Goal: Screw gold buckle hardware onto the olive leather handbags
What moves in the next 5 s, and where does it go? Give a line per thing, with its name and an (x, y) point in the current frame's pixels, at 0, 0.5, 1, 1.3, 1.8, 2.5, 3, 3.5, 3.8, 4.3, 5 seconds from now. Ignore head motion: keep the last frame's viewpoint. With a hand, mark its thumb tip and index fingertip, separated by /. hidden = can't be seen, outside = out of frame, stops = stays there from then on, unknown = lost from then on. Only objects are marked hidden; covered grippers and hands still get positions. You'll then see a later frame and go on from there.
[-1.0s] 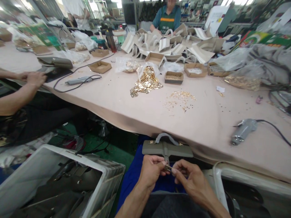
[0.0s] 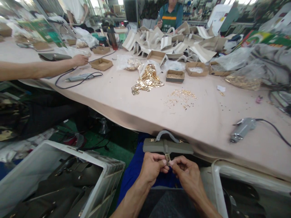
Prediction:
olive leather handbag: (167, 148) (168, 148) (168, 150) (167, 150) (167, 151) (169, 151) (165, 161) (161, 159) (160, 157) (162, 155) (163, 157)
gold buckle: (168, 159) (167, 160) (167, 166) (167, 168) (165, 168) (167, 162) (173, 161) (166, 156) (165, 156) (167, 162) (167, 164)
left hand: (170, 162)/(170, 163) (171, 158)/(169, 164) (169, 161)/(168, 164) (170, 163)/(167, 166) (168, 161)/(166, 166) (167, 159)/(168, 166) (176, 162)/(182, 168) (169, 159)/(171, 168) (167, 162)/(172, 169) (167, 166)/(169, 174) (169, 166)/(173, 171)
right hand: (170, 162)/(172, 167) (168, 163)/(171, 168) (167, 166)/(167, 173) (166, 168)/(167, 175) (166, 168)/(165, 173) (174, 167)/(167, 163) (174, 158)/(171, 156) (168, 154)/(165, 153) (167, 155)/(164, 156) (166, 157)/(168, 161) (167, 155)/(168, 161)

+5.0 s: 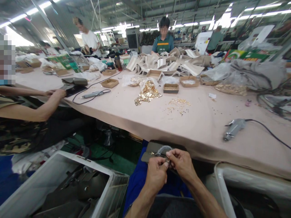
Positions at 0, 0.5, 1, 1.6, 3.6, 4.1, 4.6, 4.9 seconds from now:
olive leather handbag: (164, 155) (163, 154) (164, 154) (165, 152) hidden hidden (155, 142) (159, 142)
gold buckle: (167, 160) (168, 160) (168, 160) (169, 159) hidden hidden (161, 140) (160, 130)
gold buckle backing plate: hidden hidden hidden hidden hidden hidden (159, 92) (167, 117)
left hand: (169, 163)/(173, 167) (170, 164)/(173, 169) (170, 163)/(173, 169) (169, 154)/(172, 167) unknown
right hand: (166, 152)/(169, 159) (167, 152)/(170, 157) (167, 152)/(169, 157) (169, 151)/(170, 156) (150, 107)/(152, 111) (149, 100)/(148, 100) (159, 93)/(160, 96) (168, 116)/(169, 120)

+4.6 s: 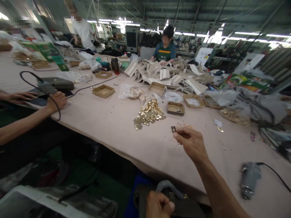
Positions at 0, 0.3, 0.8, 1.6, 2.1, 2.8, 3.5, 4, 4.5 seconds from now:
olive leather handbag: (165, 200) (169, 199) (172, 195) (172, 201) (171, 200) (172, 203) (172, 203) (174, 205) (176, 205)
gold buckle: (172, 196) (169, 176) (169, 172) (172, 177) (172, 178) (174, 181) (174, 183) (174, 182) (175, 181)
gold buckle backing plate: (174, 130) (183, 166) (178, 173) (174, 176) (173, 178) (175, 181) (175, 183) (174, 181) (175, 180)
left hand: (168, 198)/(168, 199) (167, 181)/(169, 187) (169, 175)/(169, 183) (174, 178)/(172, 182) (175, 180)/(173, 181) (174, 183)/(176, 184) (175, 184)/(177, 186) (174, 187)/(175, 182) (178, 184)/(178, 186)
right hand: (174, 133)/(174, 134) (185, 169)/(184, 169) (185, 173)/(179, 174) (183, 178)/(176, 176) (180, 186)/(173, 185) (177, 186)/(172, 179) (180, 188)/(173, 182) (176, 179)/(174, 180) (175, 179)/(173, 181)

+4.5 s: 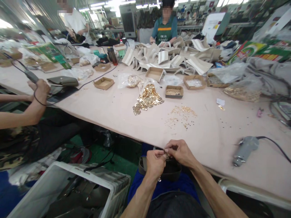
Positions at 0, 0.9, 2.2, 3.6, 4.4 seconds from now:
grey electric screwdriver: (246, 151) (250, 153) (203, 127) (203, 127) (204, 129)
right hand: (166, 151)/(165, 153) (243, 151)/(260, 153) (198, 118)/(204, 122) (199, 119)/(204, 122) (201, 120)/(206, 124)

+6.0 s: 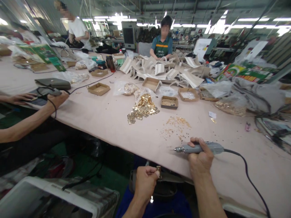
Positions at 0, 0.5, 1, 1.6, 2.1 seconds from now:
grey electric screwdriver: (200, 148) (192, 158) (191, 158) (192, 160) (192, 162)
right hand: (200, 140)/(201, 141) (188, 150)/(192, 151) (188, 152)/(188, 151) (188, 153)/(189, 153) (187, 154)/(188, 155)

